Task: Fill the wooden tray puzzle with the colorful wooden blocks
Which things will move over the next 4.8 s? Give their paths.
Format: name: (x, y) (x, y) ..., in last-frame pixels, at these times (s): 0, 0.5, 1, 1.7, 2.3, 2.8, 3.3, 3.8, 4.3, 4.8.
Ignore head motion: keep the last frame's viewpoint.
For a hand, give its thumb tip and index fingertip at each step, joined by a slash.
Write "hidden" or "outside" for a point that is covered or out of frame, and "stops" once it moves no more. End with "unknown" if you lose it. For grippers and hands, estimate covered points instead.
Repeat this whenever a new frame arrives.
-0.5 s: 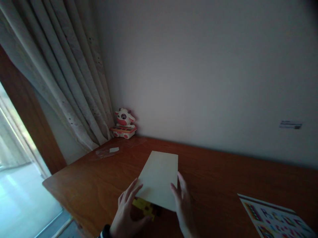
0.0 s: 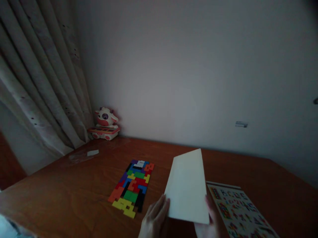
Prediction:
wooden puzzle tray: (188, 187) (183, 191) (179, 195) (179, 205) stops
left hand: (163, 218)/(169, 200) (176, 235)/(180, 216) (150, 215)/(155, 207) (137, 212)/(140, 199) (122, 200)/(126, 192) (119, 199)/(123, 193) (119, 201)/(123, 194) (117, 201)/(121, 194) stops

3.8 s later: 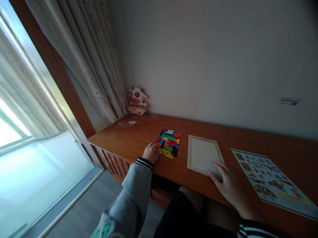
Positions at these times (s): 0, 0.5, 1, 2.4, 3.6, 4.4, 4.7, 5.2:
orange U-shaped block: hidden hidden (159, 145) (157, 141) (202, 141) (203, 142) (206, 145) (205, 146)
left hand: (158, 148)/(160, 145) (156, 148)/(159, 146) (158, 149)/(160, 146) (158, 144)/(161, 140) (199, 142)/(198, 140) (193, 144)/(197, 142) (193, 146)/(195, 144) (195, 147)/(197, 145)
right hand: (211, 171)/(212, 163) (210, 172)/(212, 163) (210, 173)/(212, 162) (205, 148)/(203, 144) (206, 142)/(203, 141) (204, 146)/(203, 142) (206, 147)/(206, 145) (207, 147)/(204, 147)

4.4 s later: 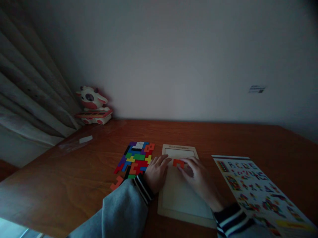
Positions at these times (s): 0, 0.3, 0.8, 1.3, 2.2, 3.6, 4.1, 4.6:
orange U-shaped block: (178, 163) (183, 164) (182, 169) (174, 165) (170, 162) stops
orange U-shaped block: (151, 145) (151, 145) (151, 145) (151, 145) (151, 145) (159, 150) stops
orange U-shaped block: (149, 149) (149, 149) (149, 149) (149, 149) (149, 149) hidden (154, 155) hidden
left hand: (167, 166)/(172, 160) (168, 167)/(170, 163) (169, 169)/(172, 165) (173, 171)/(176, 169) (173, 170)/(172, 162) (156, 159)/(161, 156) (153, 158)/(160, 150) (157, 159)/(162, 157)
right hand: (180, 167)/(179, 160) (184, 168)/(183, 163) (185, 169)/(181, 169) (181, 175)/(172, 171) (179, 177)/(172, 171) (179, 178)/(173, 173) stops

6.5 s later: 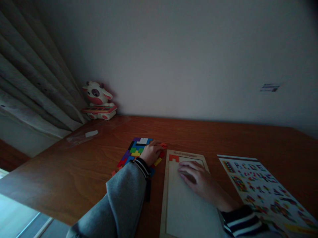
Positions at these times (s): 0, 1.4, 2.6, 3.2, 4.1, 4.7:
orange U-shaped block: (163, 145) (161, 147) (187, 156) (186, 157) (186, 159) (184, 161)
orange U-shaped block: hidden hidden (180, 162) (178, 168) (176, 176) (180, 180)
left hand: (160, 149)/(164, 149) (160, 150)/(166, 147) (173, 166)/(181, 164) (176, 174)/(180, 173) (179, 182)/(178, 175) (181, 184)/(180, 175)
right hand: (183, 175)/(177, 172) (183, 173)/(178, 169) (191, 162)/(188, 158) (191, 162)/(186, 158) (190, 163)/(185, 156) (187, 165)/(187, 159)

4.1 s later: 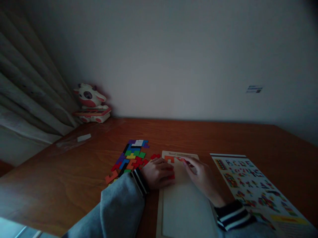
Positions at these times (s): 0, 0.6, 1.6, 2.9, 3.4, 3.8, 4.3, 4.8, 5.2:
orange U-shaped block: (181, 159) (180, 161) (173, 165) (174, 162) stops
orange U-shaped block: (171, 177) (176, 181) (174, 182) (174, 177) (184, 164) stops
left hand: (175, 182)/(174, 175) (176, 184)/(175, 176) (173, 176)/(173, 174) (172, 172)/(172, 167) (171, 170)/(172, 167) (172, 172)/(171, 167) (151, 155)/(152, 153) (114, 177)/(120, 170) (111, 181)/(119, 174)
right hand: (185, 163)/(180, 157) (182, 165)/(182, 160) (179, 169)/(173, 167) (174, 181)/(175, 175) (182, 165)/(180, 163) (184, 162)/(183, 159) (184, 162)/(183, 160) stops

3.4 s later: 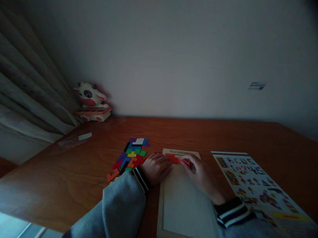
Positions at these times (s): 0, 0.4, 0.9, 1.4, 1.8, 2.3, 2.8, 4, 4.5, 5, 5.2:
orange U-shaped block: (185, 162) (187, 159) (186, 159) (185, 161) (185, 160) (190, 151) (194, 156) stops
orange U-shaped block: (113, 175) (113, 175) (113, 175) (112, 176) (113, 178) (173, 172) (189, 181) (183, 167) (189, 164) (190, 161) (190, 161)
left hand: (172, 168)/(172, 165) (172, 170)/(172, 165) (152, 153)/(153, 152) (115, 175)/(121, 168) (112, 179)/(120, 172) (169, 178)/(177, 176) (187, 188)/(190, 187) (182, 174)/(182, 173) (182, 178)/(183, 177) stops
right hand: (183, 163)/(181, 161) (185, 160)/(183, 157) (185, 160)/(183, 158) (184, 163)/(183, 159) (185, 162)/(183, 159) (196, 154)/(190, 148) (196, 154)/(193, 153) (186, 167)/(182, 164) (191, 162)/(191, 155) (192, 159)/(194, 157) (192, 157)/(195, 157)

